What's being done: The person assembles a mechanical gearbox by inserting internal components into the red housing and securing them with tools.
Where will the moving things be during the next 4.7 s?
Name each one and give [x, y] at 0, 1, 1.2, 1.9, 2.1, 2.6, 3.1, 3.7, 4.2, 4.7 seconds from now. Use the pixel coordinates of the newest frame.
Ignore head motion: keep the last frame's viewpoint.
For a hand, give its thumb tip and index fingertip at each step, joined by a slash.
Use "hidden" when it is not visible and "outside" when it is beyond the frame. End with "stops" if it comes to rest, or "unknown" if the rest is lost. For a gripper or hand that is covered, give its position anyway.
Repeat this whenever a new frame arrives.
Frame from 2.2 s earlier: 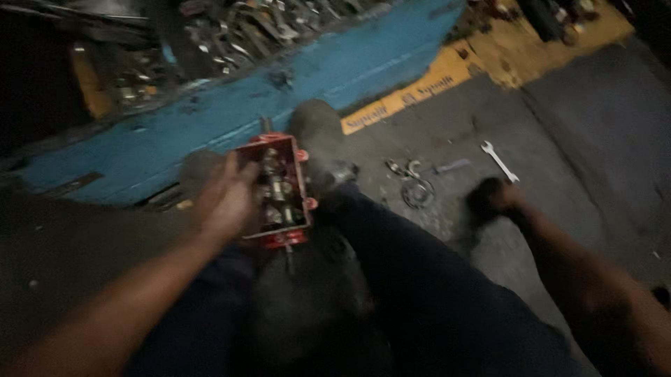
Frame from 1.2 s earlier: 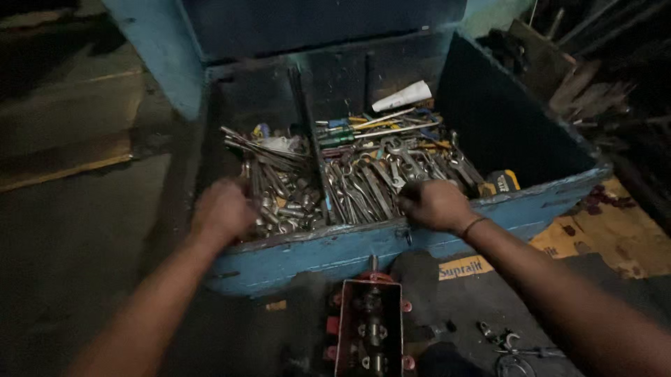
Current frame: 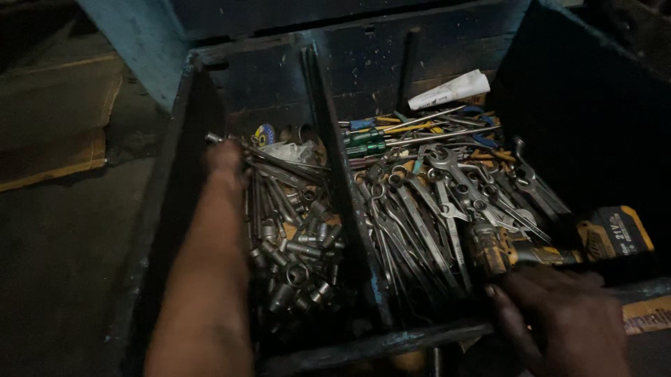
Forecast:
steel T-handle socket wrench: hidden [288, 152] [264, 144] outside outside outside outside outside outside outside
left hand: [233, 142]/[237, 141] [255, 95]/[252, 100] [206, 79]/[212, 89] [131, 224]/[195, 220] [301, 335]/[320, 326] outside outside outside outside outside
right hand: [500, 299]/[513, 300] [506, 302]/[519, 297] [504, 304]/[516, 299] outside outside outside outside outside outside outside

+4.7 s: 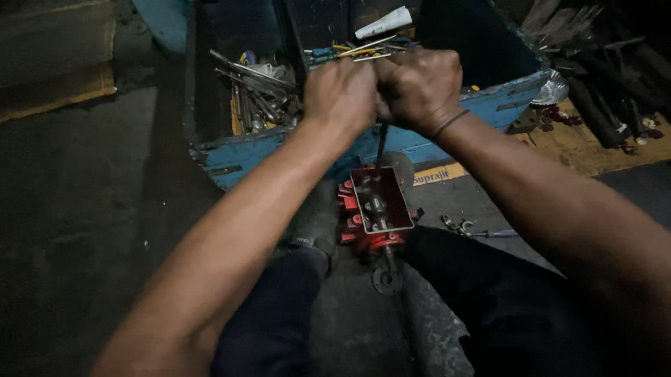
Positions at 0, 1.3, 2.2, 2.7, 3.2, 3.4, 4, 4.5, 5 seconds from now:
steel T-handle socket wrench: [383, 130] [384, 113] [373, 114] [381, 92] [370, 92] [371, 95] [373, 87] [379, 105] [367, 101]
left hand: [367, 94]/[362, 89] [401, 146]/[381, 97] [378, 110]/[383, 117] [394, 104]/[375, 102] [380, 103]/[375, 102] [385, 106]/[375, 110] [388, 100]/[377, 109] [395, 113]/[387, 116] [412, 121]/[394, 111]
right hand: [366, 87]/[384, 77] [369, 87]/[372, 81] [350, 139]/[368, 74] [336, 222]/[337, 145] [332, 233]/[324, 157] [350, 198]/[345, 122] [459, 101]/[486, 10] [380, 65]/[418, 19] [357, 92]/[340, 24]

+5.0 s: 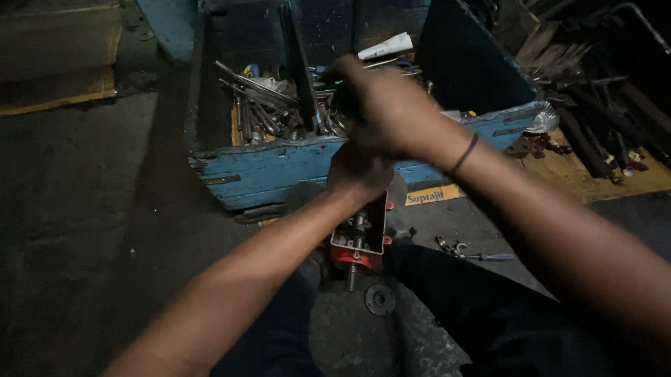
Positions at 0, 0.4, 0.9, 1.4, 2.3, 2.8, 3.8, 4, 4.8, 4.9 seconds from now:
steel T-handle socket wrench: [363, 131] [373, 133] [366, 129] [364, 135] [393, 159] [389, 155] [362, 128] [358, 123] [355, 151] [353, 150]
left hand: [406, 152]/[388, 141] [388, 140]/[383, 134] [386, 143]/[380, 135] [378, 159]/[372, 152] [400, 153]/[405, 143] [408, 163]/[408, 148] [356, 146]/[357, 139] [351, 141]/[358, 130] [365, 131]/[348, 57] [349, 120]/[376, 69]
right hand: [353, 123]/[340, 58] [391, 123]/[419, 121] [355, 151]/[389, 159] [351, 166]/[359, 121] [337, 190]/[357, 191] [333, 196]/[345, 191] [386, 138]/[392, 86] [388, 137]/[386, 92] [388, 144]/[403, 126] [361, 143]/[387, 129]

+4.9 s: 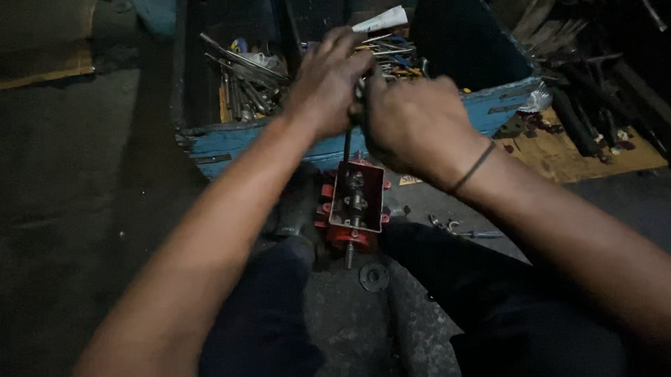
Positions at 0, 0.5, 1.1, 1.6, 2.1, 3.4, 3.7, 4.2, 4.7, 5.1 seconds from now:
steel T-handle socket wrench: [349, 124] [361, 117] [355, 120] [352, 123] [351, 127] [345, 93] [349, 108] [373, 108] [370, 112] [370, 126]
left hand: [345, 93]/[373, 36] [377, 65]/[384, 29] [368, 92]/[366, 87] [351, 85]/[353, 74] [352, 100]/[362, 100] [362, 91]/[364, 93] [369, 114]/[356, 89] [375, 112]/[376, 98] [380, 117]/[379, 115] [400, 131]/[400, 112]
right hand: [358, 115]/[385, 100] [341, 82]/[387, 20] [365, 49]/[394, 46] [380, 23]/[385, 20] [374, 60]/[362, 75] [345, 54]/[342, 58] [311, 110]/[307, 107] [378, 76]/[408, 88] [379, 99]/[431, 121] [338, 131]/[357, 137]

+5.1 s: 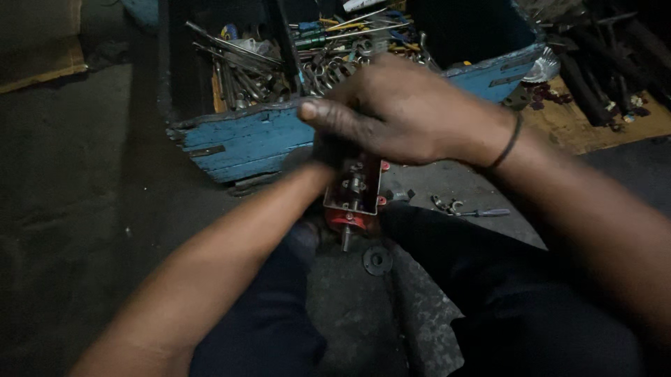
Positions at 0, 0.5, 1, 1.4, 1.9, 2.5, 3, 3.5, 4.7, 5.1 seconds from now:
steel T-handle socket wrench: [354, 110] [354, 105] [348, 102] [343, 91] [340, 109] [347, 109] [342, 98] [339, 99] [304, 75] [314, 82]
left hand: [389, 113]/[389, 93] [380, 118]/[375, 94] [361, 92]/[360, 97] [364, 100]/[367, 105] [364, 117]/[360, 118] [367, 115]/[359, 105] [350, 78]/[347, 84] [376, 127]/[375, 111] [319, 52]/[321, 59] [332, 61]/[330, 72]
right hand: [315, 116]/[339, 122] [319, 104]/[334, 95] [337, 61]/[374, 66] [348, 100]/[399, 117] [347, 86]/[395, 102] [319, 127]/[321, 110] [333, 143]/[354, 137] [306, 134]/[309, 94] [361, 166]/[369, 160] [359, 157]/[364, 161]

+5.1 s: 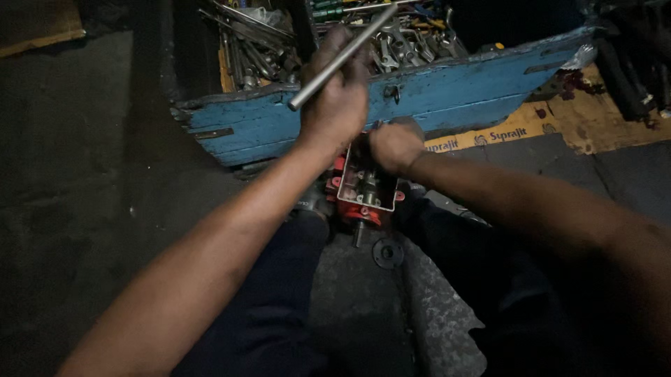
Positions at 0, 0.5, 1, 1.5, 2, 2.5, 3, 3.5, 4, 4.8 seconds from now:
steel T-handle socket wrench: [342, 65] [345, 70] [348, 75] [348, 73] [350, 78] [350, 78] [355, 82] [357, 82] [334, 82] [344, 105]
small metal shift fork: hidden hidden hidden hidden hidden hidden hidden hidden [507, 197] [508, 239]
left hand: [366, 40]/[362, 54] [370, 44]/[371, 54] [372, 46]/[370, 61] [376, 45]/[372, 58] [374, 50]/[371, 67] [376, 56]/[374, 67] [381, 54]/[378, 70] [382, 56]/[382, 60] [364, 63]/[363, 75] [373, 90]/[368, 103]
right hand: [377, 147]/[382, 151] [379, 149]/[384, 151] [371, 155]/[378, 152] [390, 147]/[387, 141] [383, 159]/[379, 147] [383, 160]/[372, 150] [370, 148]/[372, 145] [361, 135]/[366, 135] [509, 184]/[510, 190] [503, 244]/[511, 246]

